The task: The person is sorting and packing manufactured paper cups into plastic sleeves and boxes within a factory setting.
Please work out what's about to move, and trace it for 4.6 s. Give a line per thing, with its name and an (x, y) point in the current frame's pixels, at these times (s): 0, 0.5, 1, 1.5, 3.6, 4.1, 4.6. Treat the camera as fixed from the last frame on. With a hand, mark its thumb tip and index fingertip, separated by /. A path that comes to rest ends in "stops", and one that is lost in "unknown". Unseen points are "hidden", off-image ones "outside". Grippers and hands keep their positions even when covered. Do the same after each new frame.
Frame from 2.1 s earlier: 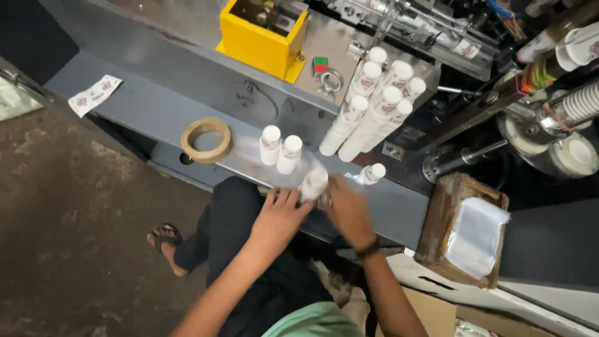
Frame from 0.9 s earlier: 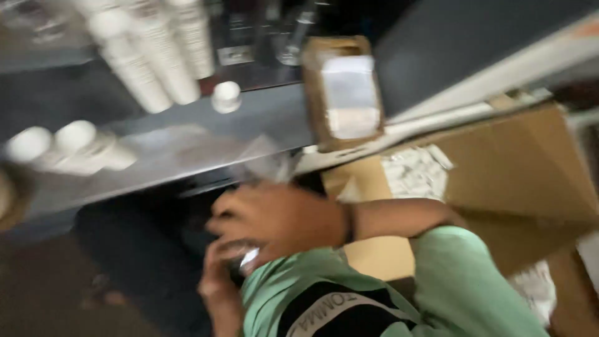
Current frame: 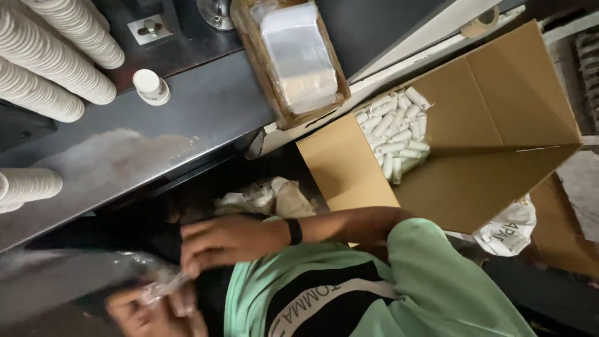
short stack of paper cups: (28, 184) (28, 184) (89, 259) (180, 307) hidden hidden hidden
clear plastic sleeve: (154, 279) outside (63, 261) (168, 316) hidden hidden hidden
left hand: (154, 287)/(155, 286) (20, 299)/outside (103, 301)/(77, 287) (132, 299)/(114, 286) unknown
right hand: (197, 283)/(191, 282) (6, 247)/outside outside/(109, 326) (112, 336)/(111, 310) (329, 146)/(330, 142) (338, 142)/(342, 139) (377, 146)/(374, 141)

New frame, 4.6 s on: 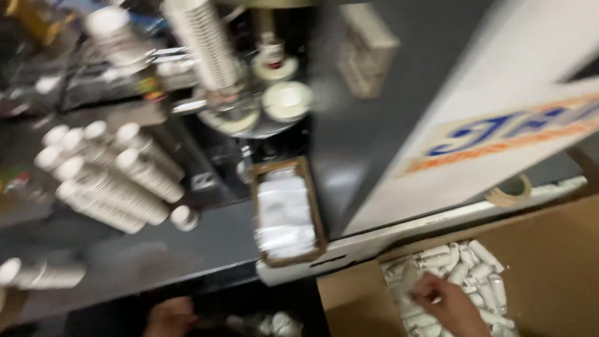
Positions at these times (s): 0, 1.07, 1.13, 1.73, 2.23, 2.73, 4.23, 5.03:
sleeved pack of paper cups: (408, 286) outside outside hidden hidden hidden hidden hidden
medium stack of paper cups: hidden (116, 66) (116, 66) (222, 18) (154, 183) (97, 324) hidden hidden
tiny stack of paper cups: (184, 218) (184, 218) (184, 218) (184, 218) (184, 218) (184, 218) (126, 143) (132, 151)
long stack of paper cups: (117, 195) (117, 195) (117, 195) (117, 195) (117, 195) (117, 195) (130, 192) (121, 186)
left hand: (212, 318)/(206, 310) outside outside outside outside outside/(113, 298) (134, 289)/(128, 284) (136, 291)/(132, 290)
right hand: (413, 297)/(413, 289) outside outside (244, 65)/(254, 46) (168, 75)/(150, 19) outside/(79, 333) (95, 211)/(95, 177) (85, 213)/(84, 181)

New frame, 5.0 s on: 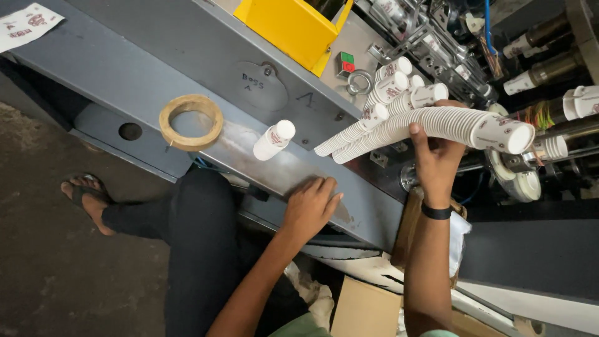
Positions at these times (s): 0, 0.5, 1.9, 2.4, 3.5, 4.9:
tiny stack of paper cups: (507, 136) (498, 126) (542, 173) hidden hidden hidden
long stack of paper cups: (426, 124) (424, 120) (426, 161) (363, 147) (341, 151) (370, 176)
left hand: (340, 195)/(331, 189) (340, 196)/(331, 190) (326, 185)/(304, 163) (283, 175)/(260, 160) (284, 179)/(261, 163) (302, 189)/(274, 175)
right hand: (413, 126)/(440, 107) (403, 126)/(442, 96) (386, 170)/(407, 138) (293, 172)/(311, 130) (293, 177)/(294, 143) (335, 183)/(365, 163)

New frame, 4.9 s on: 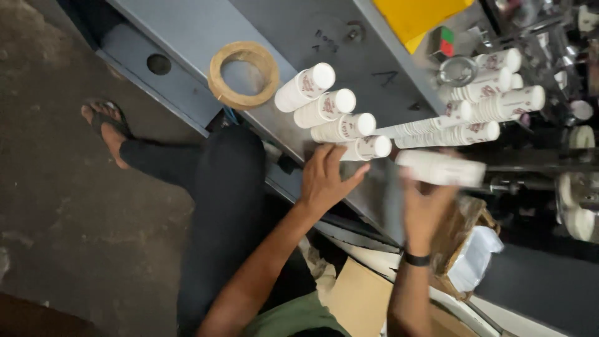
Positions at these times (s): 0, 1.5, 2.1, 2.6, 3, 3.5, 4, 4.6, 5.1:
short stack of paper cups: (365, 148) (375, 138) stops
short stack of paper cups: hidden hidden (409, 179) (375, 164) (393, 179) stops
bunch of clear plastic sleeves: hidden hidden hidden hidden (500, 267) (481, 287) (410, 266) (289, 255) (238, 230)
left hand: (365, 165)/(343, 144) (380, 178)/(374, 157) (383, 190)/(383, 169) (367, 187)/(355, 170) (408, 236)/(407, 229) (460, 282)/(472, 278) (408, 281)/(418, 232) (289, 257)/(283, 259) (148, 224)/(157, 236)
right hand: (404, 169)/(447, 156) (412, 182)/(434, 159) (394, 192)/(427, 165) (442, 177)/(466, 165) (504, 269)/(507, 268) (484, 298)/(528, 295) (432, 302)/(439, 288) (280, 271)/(293, 224) (302, 245)/(301, 238)

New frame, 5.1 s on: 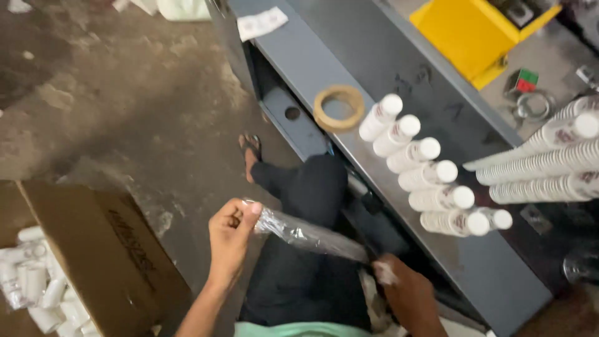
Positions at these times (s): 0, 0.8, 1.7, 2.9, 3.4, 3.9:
short stack of paper cups: (454, 223) (454, 223) (425, 289) hidden hidden hidden
bunch of clear plastic sleeves: (314, 238) (393, 276) (431, 300) (360, 272) (380, 290) (374, 268)
left hand: (257, 207)/(260, 218) (379, 259)/(382, 254) (398, 269)/(415, 266) (297, 223)/(295, 229) (359, 286)/(347, 282) (367, 274)/(375, 266)
right hand: (372, 278)/(372, 272) (408, 283)/(402, 273) (411, 294)/(417, 274) (408, 309)/(406, 291) (382, 305)/(382, 290) (389, 289)/(386, 282)

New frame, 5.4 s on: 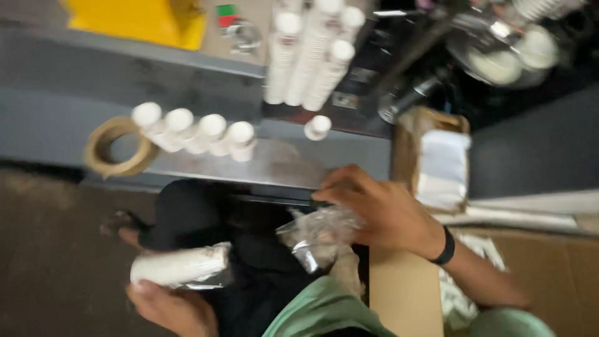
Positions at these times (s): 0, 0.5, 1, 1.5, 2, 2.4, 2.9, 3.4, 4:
short stack of paper cups: (241, 140) (241, 140) (241, 140) (241, 140) (288, 130) (285, 138) (313, 227) (257, 243) hidden
bunch of clear plastic sleeves: (318, 234) (306, 239) (263, 266) (279, 217) (298, 127) (294, 135) (251, 301) (345, 230) (280, 233)
left hand: (223, 253)/(231, 249) (295, 236)/(286, 246) (274, 278)/(270, 272) (281, 227)/(285, 231) (283, 171)/(284, 156) (286, 171)/(281, 158) (275, 235)/(267, 228) (224, 226)/(233, 221) (210, 231)/(217, 229)
right hand: (332, 239)/(320, 197) (339, 249)/(322, 234) (285, 273)/(292, 260) (283, 240)/(280, 231) (311, 139)/(307, 119) (312, 149)/(309, 135) (249, 286)/(257, 269) (344, 226)/(348, 186) (347, 239)/(335, 225)

